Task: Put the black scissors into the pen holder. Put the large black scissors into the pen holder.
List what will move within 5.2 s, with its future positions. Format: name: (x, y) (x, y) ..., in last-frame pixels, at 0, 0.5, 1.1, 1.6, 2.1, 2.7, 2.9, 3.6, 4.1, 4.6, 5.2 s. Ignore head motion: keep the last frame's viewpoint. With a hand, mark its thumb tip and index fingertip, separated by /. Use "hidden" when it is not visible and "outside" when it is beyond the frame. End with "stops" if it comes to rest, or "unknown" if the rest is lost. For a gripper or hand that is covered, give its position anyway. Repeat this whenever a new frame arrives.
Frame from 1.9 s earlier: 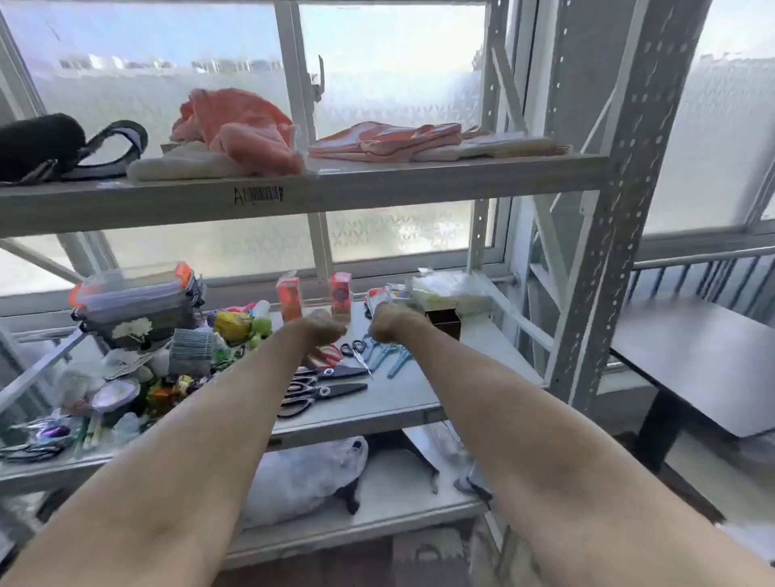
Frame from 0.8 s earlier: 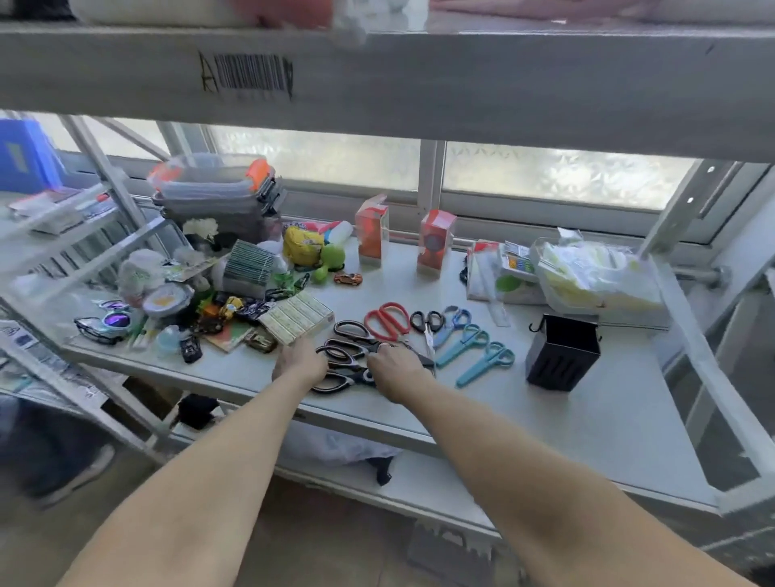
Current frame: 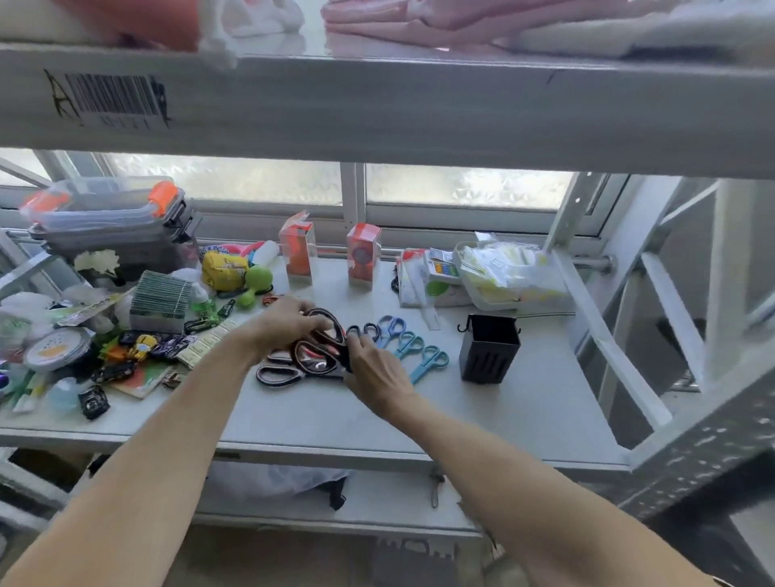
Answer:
large black scissors: (332, 346) (521, 266) (478, 307) (475, 296) stops
large black scissors: (291, 372) (291, 372) (291, 372) (291, 372) (291, 372) (308, 370) (309, 375) (491, 334) (501, 295) (484, 303) (481, 301)
black slotted pen holder: (488, 349) (488, 349) (488, 349) (488, 349) (488, 349) (488, 349) (488, 349) (488, 349) (492, 347) (498, 349) (483, 322)
left hand: (332, 326)/(329, 333) (438, 330)/(430, 311) (476, 354)/(474, 319) (485, 353)/(480, 325) (357, 340)/(362, 331) (265, 367)/(253, 373) (269, 359)/(269, 363) (412, 332)/(414, 327) (478, 352)/(473, 314) (480, 354)/(478, 320) (335, 329)/(335, 317)
right hand: (352, 364)/(353, 344) (499, 286)/(502, 277) (472, 322)/(482, 315) (478, 303)/(487, 298) (398, 303)/(399, 315) (343, 380)/(333, 365) (351, 384)/(339, 375) (461, 341)/(467, 332) (495, 321)/(497, 311) (490, 334)/(483, 332) (483, 343)/(467, 337)

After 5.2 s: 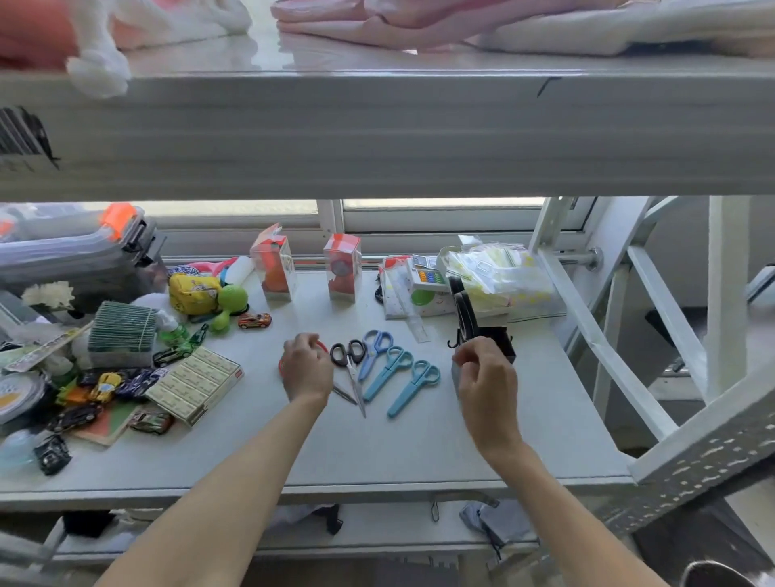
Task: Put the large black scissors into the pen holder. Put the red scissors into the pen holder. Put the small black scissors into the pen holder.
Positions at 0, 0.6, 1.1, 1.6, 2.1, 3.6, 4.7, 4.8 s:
red scissors: (327, 375) (311, 366) (319, 363) (492, 343) (499, 311) (483, 326) stops
small black scissors: (351, 366) (351, 366) (351, 366) (351, 366) (351, 366) (351, 362) (417, 363) (461, 363)
black slotted pen holder: (494, 345) (494, 345) (494, 345) (494, 345) (490, 366) stops
left hand: (316, 353)/(315, 339) (287, 363)/(276, 350) (312, 332)/(313, 342) (411, 340)/(408, 334) (469, 368)/(467, 329) (331, 364)/(328, 343) (403, 326)/(402, 347) (418, 336)/(415, 344)
right hand: (474, 362)/(457, 357) (341, 398)/(333, 384) (333, 391)/(336, 369) (466, 357)/(476, 341) (496, 322)/(495, 319) (364, 387)/(360, 378) (408, 380)/(407, 381) (443, 377)/(443, 382)

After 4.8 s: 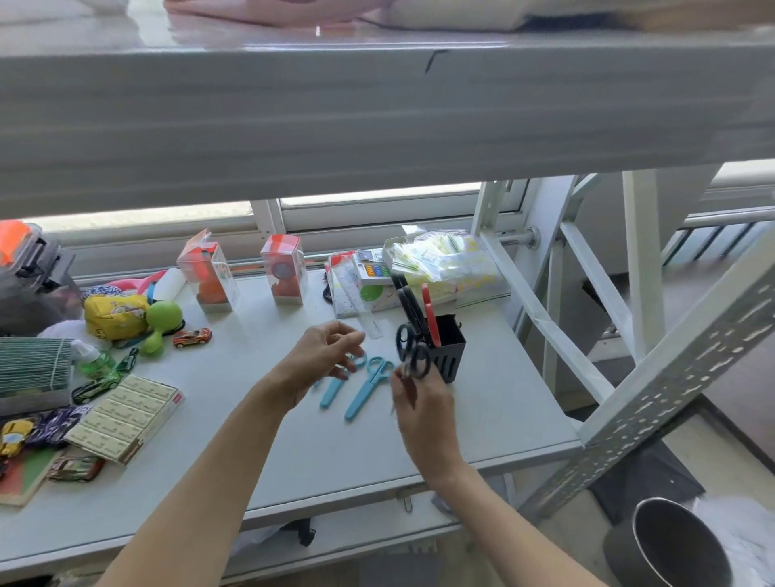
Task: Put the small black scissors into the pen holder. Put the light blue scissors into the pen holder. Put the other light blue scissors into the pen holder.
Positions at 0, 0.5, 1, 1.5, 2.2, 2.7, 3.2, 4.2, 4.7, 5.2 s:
small black scissors: (412, 357) (456, 302) (441, 324) stops
light blue scissors: (369, 385) (369, 385) (369, 385) (369, 385) (372, 397) (381, 402) (465, 386) (452, 323) stops
light blue scissors: (334, 389) (334, 389) (334, 389) (334, 389) (334, 389) (334, 389) (334, 389) (334, 389) (352, 372) (378, 397)
black slotted pen holder: (444, 350) (435, 359) (434, 361) (437, 355) stops
left hand: (366, 334)/(364, 343) (423, 363)/(414, 325) (421, 363)/(415, 326) (343, 382)/(353, 374) (364, 387)/(370, 396) (373, 378)/(378, 393) (408, 357)/(411, 385) (385, 370)/(382, 334) (334, 390)/(324, 366) (367, 407)/(368, 400)
right hand: (395, 374)/(395, 378) (451, 310)/(449, 315) (454, 333)/(437, 316) (395, 388)/(384, 379) (363, 421)/(364, 409) (379, 404)/(390, 389) (444, 381)/(445, 383) (462, 312)/(461, 311) (388, 392)/(383, 398) (378, 385)/(388, 397)

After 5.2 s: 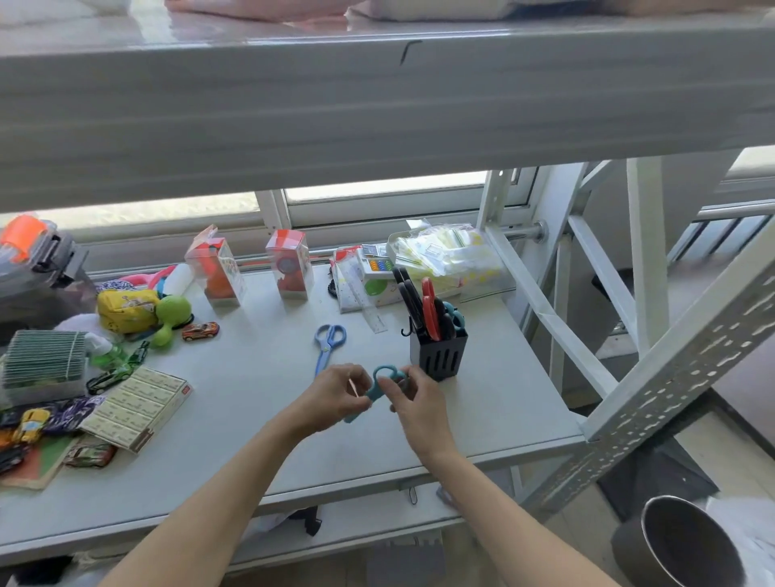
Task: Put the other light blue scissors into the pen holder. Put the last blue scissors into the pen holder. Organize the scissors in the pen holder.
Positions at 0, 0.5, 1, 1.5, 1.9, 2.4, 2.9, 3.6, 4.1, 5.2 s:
light blue scissors: (377, 389) (508, 287) (462, 317) (459, 325) stops
blue scissors: (327, 346) (327, 346) (327, 346) (327, 346) (327, 346) (328, 344) (348, 358) (497, 282) (465, 288) (451, 314)
left hand: (369, 399)/(370, 392) (422, 357)/(397, 309) (428, 350)/(421, 317) (341, 367)/(324, 347) (320, 377)/(305, 367) (326, 364)/(310, 360) (339, 395)/(334, 386) (404, 370)/(392, 331) (430, 359)/(416, 314) (436, 343)/(421, 292)
right hand: (379, 378)/(389, 390) (508, 279)/(516, 294) (456, 320)/(462, 321) (422, 385)/(419, 391) (346, 369)/(348, 356) (350, 361)/(350, 350) (352, 358)/(353, 360) (495, 272)/(492, 286) (461, 278)/(462, 286) (448, 353)/(422, 278)

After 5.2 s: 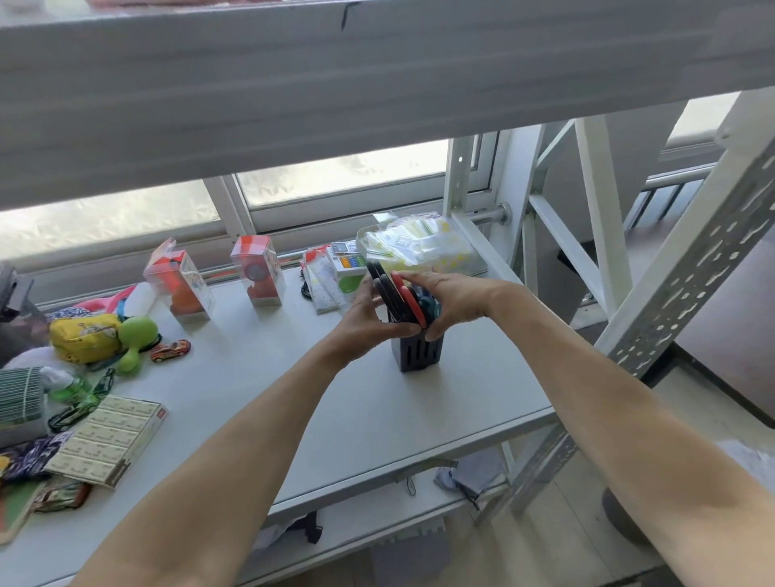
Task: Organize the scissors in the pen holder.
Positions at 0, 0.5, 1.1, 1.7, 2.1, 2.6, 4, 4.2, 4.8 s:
red scissors: (411, 301) (411, 294) (395, 293) (394, 293) (394, 296) (400, 300) stops
left hand: (416, 331)/(395, 282) (424, 325)/(405, 280) (415, 322)/(390, 281) (414, 323)/(389, 282) (415, 327)/(394, 289) (423, 338)/(411, 300) (418, 335)/(416, 307) (424, 341)/(423, 308) (422, 338)/(420, 301)
right hand: (428, 339)/(395, 268) (411, 329)/(399, 274) (427, 331)/(401, 283) (424, 330)/(404, 284) (424, 340)/(406, 298) (420, 340)/(406, 291) (412, 324)/(399, 288) (415, 324)/(405, 294) (416, 330)/(402, 294)

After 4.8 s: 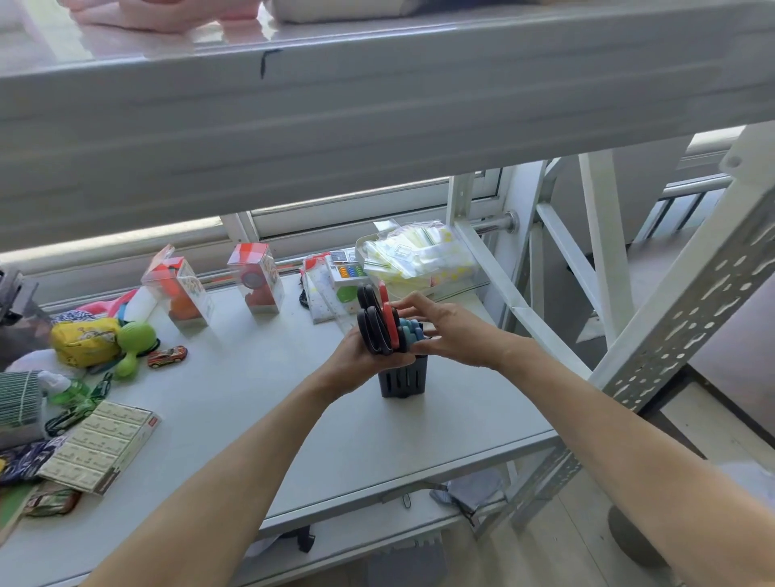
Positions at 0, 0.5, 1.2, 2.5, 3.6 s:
black slotted pen holder: (403, 373) (403, 373) (403, 373) (400, 365) (400, 352)
left hand: (412, 358)/(412, 318) (410, 355)/(369, 270) (408, 338)/(374, 262) (392, 384)/(387, 351) (372, 410)/(361, 394)
right hand: (407, 349)/(393, 311) (410, 358)/(399, 316) (407, 360)/(399, 327) (413, 385)/(410, 351) (423, 387)/(430, 388)

